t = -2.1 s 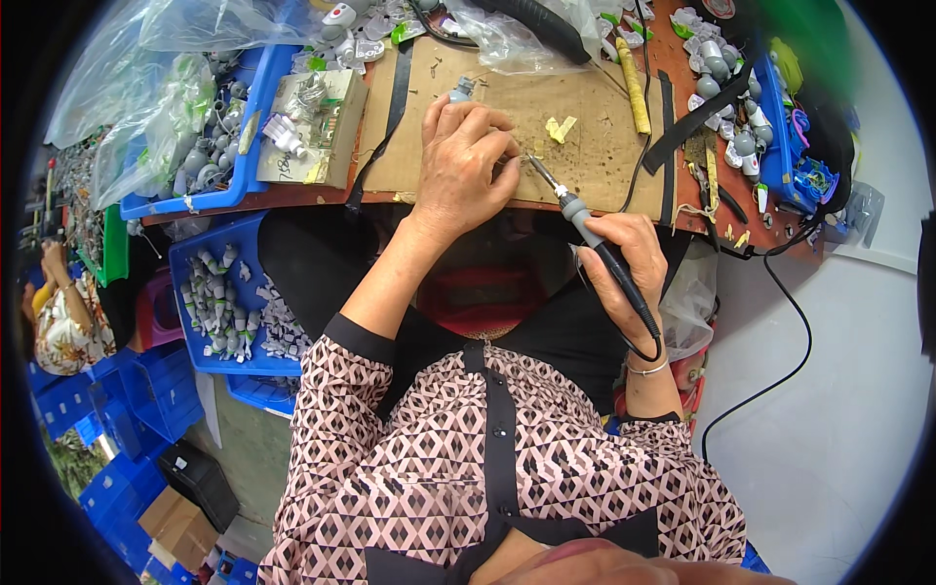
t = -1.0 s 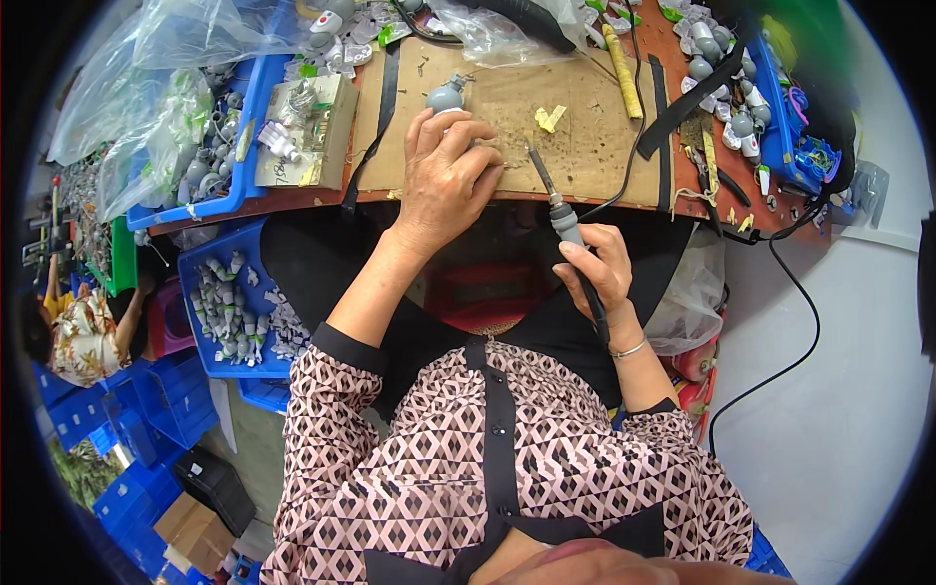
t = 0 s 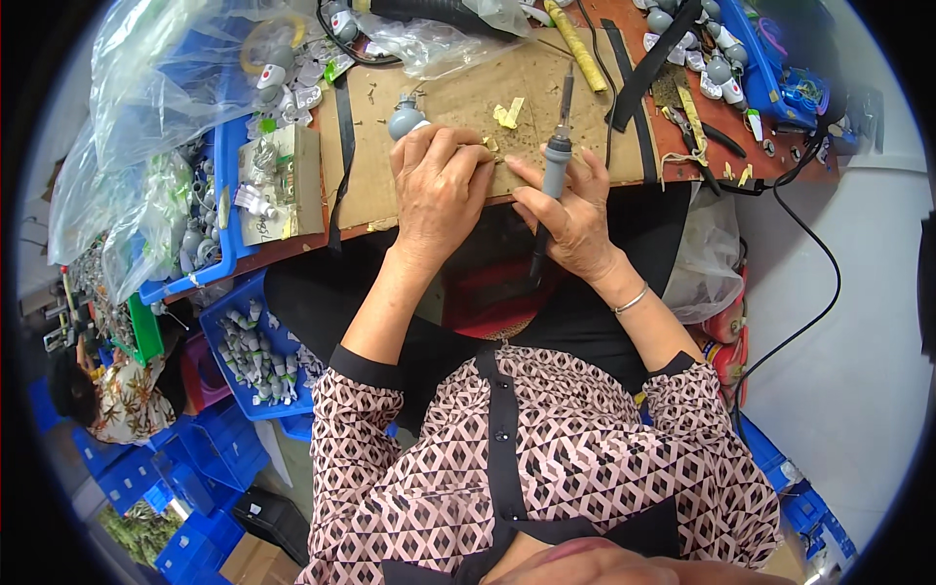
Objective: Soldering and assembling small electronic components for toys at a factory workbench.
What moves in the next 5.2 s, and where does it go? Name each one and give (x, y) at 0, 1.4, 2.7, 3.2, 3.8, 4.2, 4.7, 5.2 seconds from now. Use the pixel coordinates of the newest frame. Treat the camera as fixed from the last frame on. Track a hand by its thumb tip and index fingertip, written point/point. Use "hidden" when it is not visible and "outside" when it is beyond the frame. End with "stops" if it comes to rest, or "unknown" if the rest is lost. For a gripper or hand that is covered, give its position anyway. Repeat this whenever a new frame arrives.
gray and black soldering iron: (554, 173) (554, 174) (551, 171) (615, 151) (655, 56) (631, 32) outside outside
right hand: (522, 205)/(522, 195) (538, 205)/(528, 199) (546, 201)/(530, 196) (563, 197)/(573, 170) (622, 52)/(635, 35) (625, 67)/(627, 40) outside (537, 93)/(531, 78)

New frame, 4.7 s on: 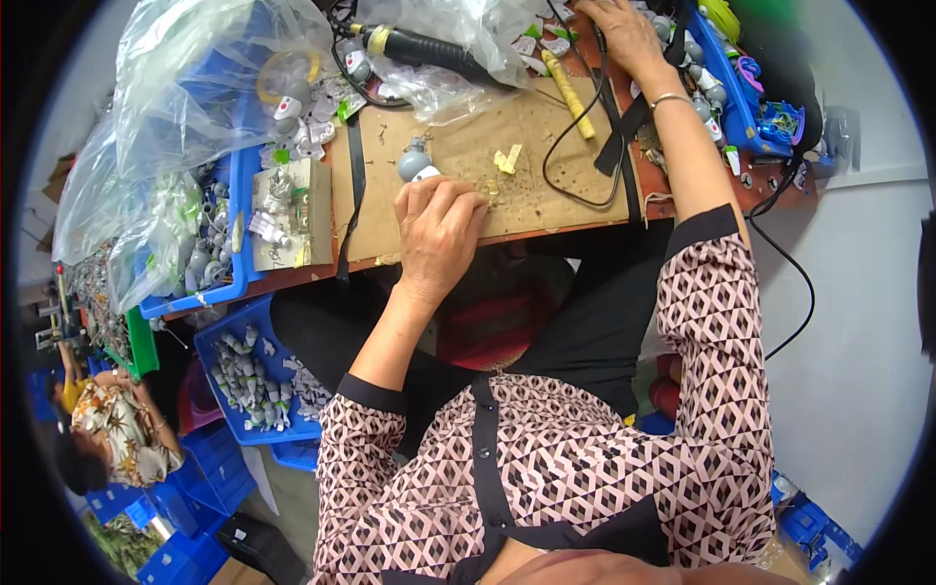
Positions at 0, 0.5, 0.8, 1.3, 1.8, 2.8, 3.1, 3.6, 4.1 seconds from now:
gray and black soldering iron: (597, 18) (578, 49) (578, 49) (578, 49) (578, 49) (578, 49) (578, 49) hidden hidden
small yellow tape piece: (493, 190) (493, 190) (493, 190) (497, 207) (490, 208) (489, 209) (490, 207) hidden hidden
right hand: (593, 21)/(580, 7) (526, 140)/(522, 127) (494, 176)/(500, 164) (502, 193)/(511, 188) (500, 203)/(505, 196) (500, 206)/(502, 196) (501, 208)/(505, 200) (506, 197)/(507, 188) (503, 204)/(507, 196)

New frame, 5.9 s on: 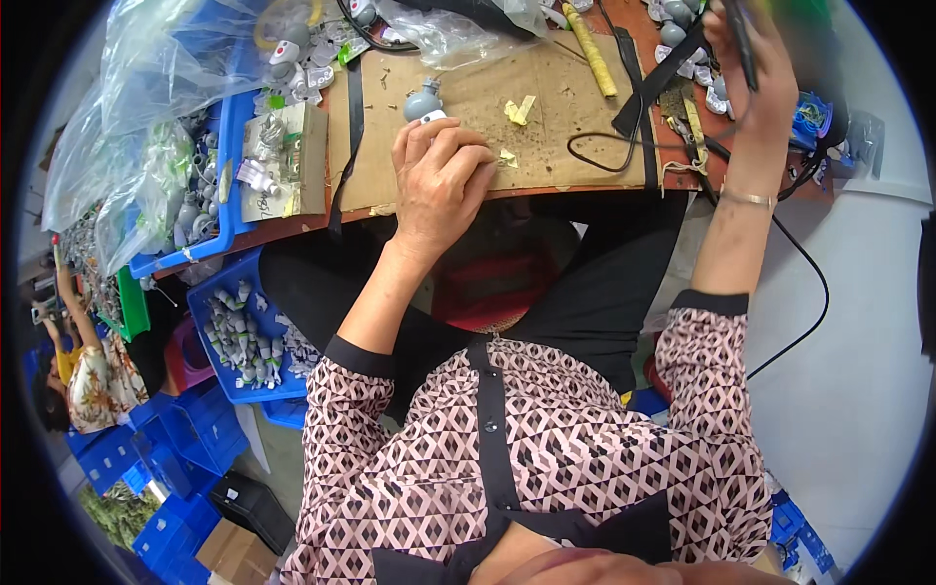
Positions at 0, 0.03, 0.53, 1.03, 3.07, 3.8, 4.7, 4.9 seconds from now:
gray and black soldering iron: (733, 20) (742, 28) (646, 212) (608, 213) (558, 230) (558, 230) (590, 201) (572, 169)
right hand: (745, 27)/outside (750, 39)/(739, 9) (676, 250)/(670, 225) (629, 226)/(626, 211) (569, 253)/(563, 244) (569, 255)/(565, 244) (607, 227)/(613, 197) (610, 188)/(598, 157)

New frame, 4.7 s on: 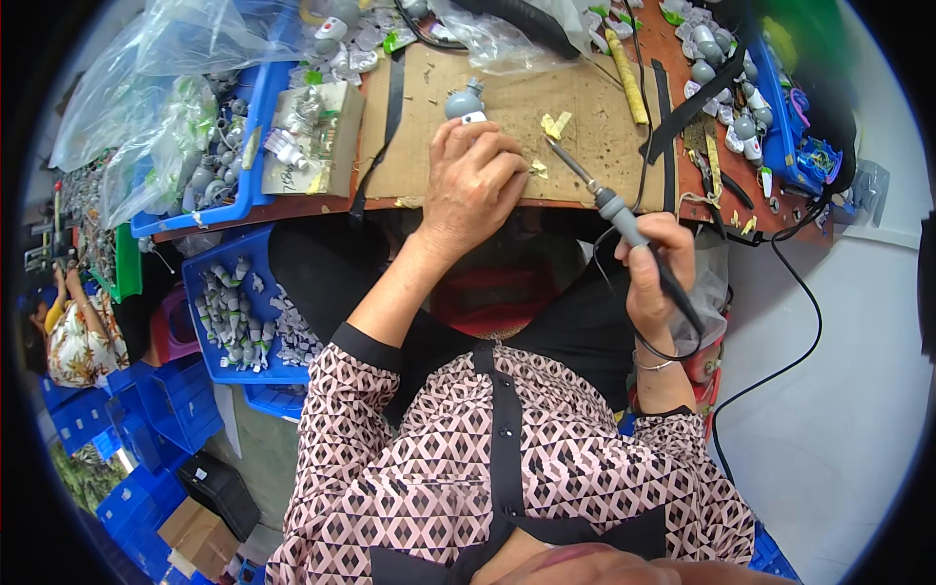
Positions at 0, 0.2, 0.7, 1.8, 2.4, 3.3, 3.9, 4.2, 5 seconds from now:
gray and black soldering iron: (623, 221) (616, 188) (463, 86) (396, 74) (602, 155) (584, 247) stops
left hand: (519, 173)/(519, 170) (522, 174)/(520, 170) (525, 176)/(520, 167) (526, 178)/(526, 147) (523, 173)/(521, 169) stops
right hand: (631, 247)/(640, 221) (642, 211)/(631, 182) (501, 86)/(480, 74) (422, 71)/(407, 63) (625, 190)/(622, 160) (592, 281)/(594, 261) stops

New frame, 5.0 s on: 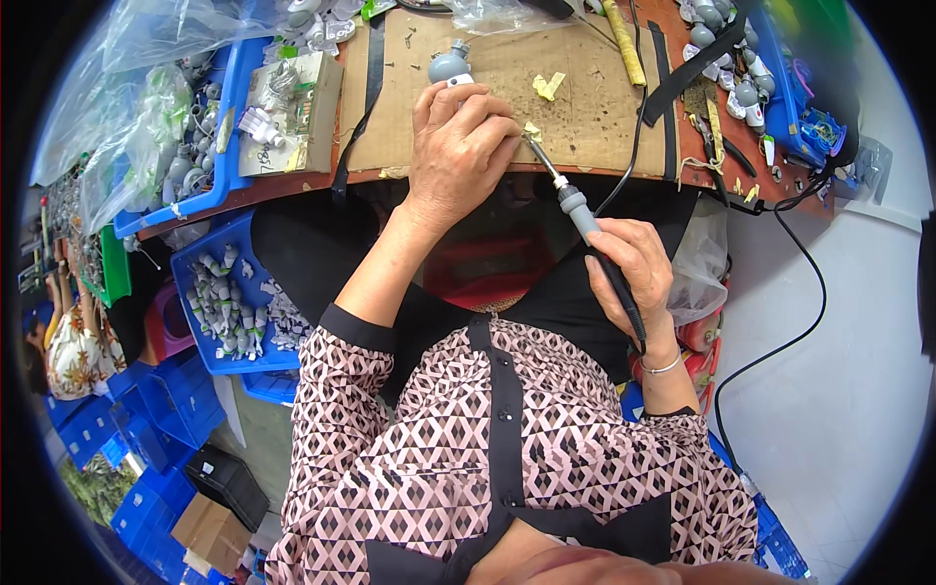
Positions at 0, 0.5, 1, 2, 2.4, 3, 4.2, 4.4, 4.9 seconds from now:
gray and black soldering iron: (584, 215) (583, 216) (588, 216) (666, 139) (660, 139) (660, 139) outside outside hidden
gray and white toy figure: (452, 70) (451, 70) (451, 71) (451, 70) hidden hidden (460, 82) (466, 86) (460, 90)

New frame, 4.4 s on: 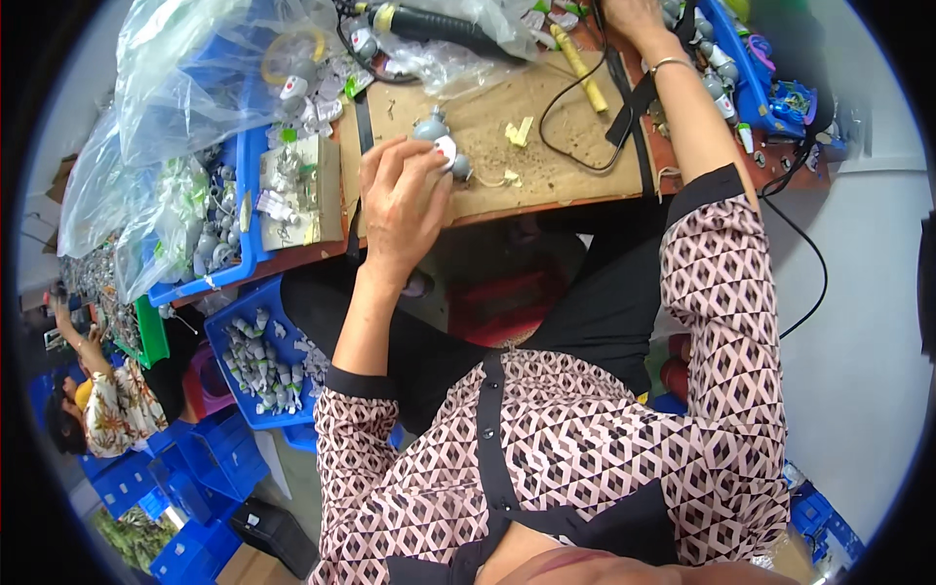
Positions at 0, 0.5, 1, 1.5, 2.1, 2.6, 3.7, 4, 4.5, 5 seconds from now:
gray and white toy figure: (443, 148) (439, 152) (436, 145) (436, 145) (437, 143) (436, 140) (432, 128) (429, 130) (445, 160) (452, 184)
small yellow tape piece: (510, 175) (510, 175) (510, 175) (506, 175) (507, 174) (509, 168) (512, 151) (550, 107) (575, 110) hidden
left hand: (441, 181)/(440, 161) (452, 177)/(453, 151) (480, 191)/(484, 174) (485, 191)/(486, 174) (485, 190)/(487, 172) (489, 187)/(488, 168) (501, 181)/(499, 173) (495, 186)/(485, 161) (441, 179)/(451, 146) (455, 191)/(451, 169)
right hand: outside (550, 155)/(539, 140) (529, 187)/(530, 182) (522, 182)/(528, 174) (519, 175)/(525, 165) (515, 163)/(523, 152) (512, 153)/(522, 145) (552, 114)/(559, 107) (578, 122)/(574, 114) (386, 130)/(388, 129)

